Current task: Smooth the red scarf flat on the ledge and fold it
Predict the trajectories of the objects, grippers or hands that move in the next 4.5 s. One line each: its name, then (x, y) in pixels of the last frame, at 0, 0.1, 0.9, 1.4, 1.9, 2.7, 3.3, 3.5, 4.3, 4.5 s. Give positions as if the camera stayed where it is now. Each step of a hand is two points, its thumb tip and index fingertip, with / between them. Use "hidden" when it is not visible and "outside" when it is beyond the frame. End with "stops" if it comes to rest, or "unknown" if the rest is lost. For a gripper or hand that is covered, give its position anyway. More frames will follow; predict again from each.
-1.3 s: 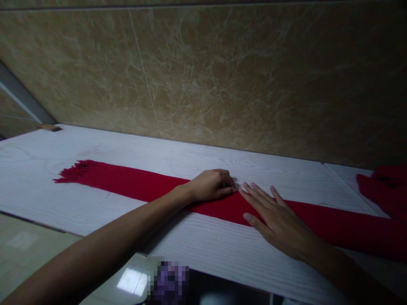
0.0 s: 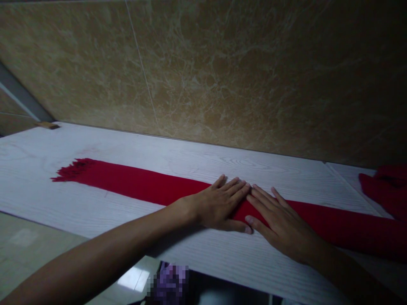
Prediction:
left hand: (253, 232)/(250, 187) (253, 231)/(250, 187) (250, 236)/(250, 188) (249, 216)/(251, 186) (248, 219)/(246, 186) (248, 219)/(246, 185) (247, 221)/(247, 187) stops

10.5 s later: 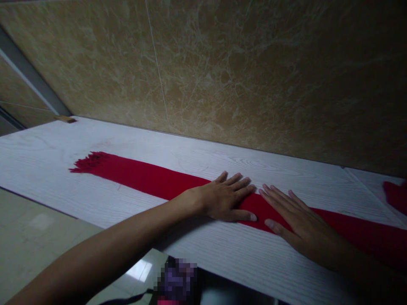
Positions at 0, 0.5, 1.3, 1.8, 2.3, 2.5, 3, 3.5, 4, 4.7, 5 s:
left hand: (259, 222)/(256, 187) (259, 223)/(256, 187) (258, 224)/(255, 187) (260, 229)/(260, 187) (260, 229)/(258, 187) (260, 215)/(262, 187) (251, 207)/(259, 204) (250, 208)/(257, 209) (251, 205)/(256, 206) (257, 217)/(257, 187) (257, 220)/(255, 185)

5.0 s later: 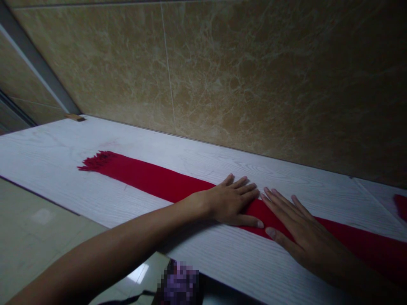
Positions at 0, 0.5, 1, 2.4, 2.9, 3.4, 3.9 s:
left hand: (264, 229)/(261, 191) (264, 237)/(261, 190) (263, 240)/(261, 191) (262, 222)/(261, 192) stops
right hand: (266, 228)/(262, 195) (262, 227)/(261, 196) (261, 229)/(252, 202) (261, 226)/(250, 201) (260, 225)/(254, 193) (258, 228)/(251, 199) (257, 228)/(249, 201)

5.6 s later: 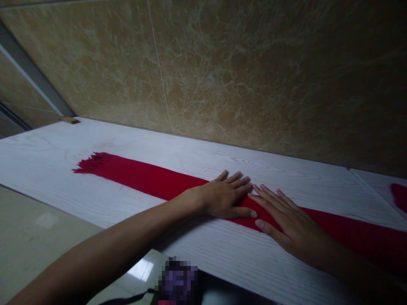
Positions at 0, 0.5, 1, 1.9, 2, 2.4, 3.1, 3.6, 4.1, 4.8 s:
right hand: (254, 222)/(246, 196) (255, 222)/(248, 192) (255, 224)/(255, 191) (256, 224)/(253, 190) (256, 223)/(255, 189) (256, 223)/(256, 190) (256, 223)/(254, 190) stops

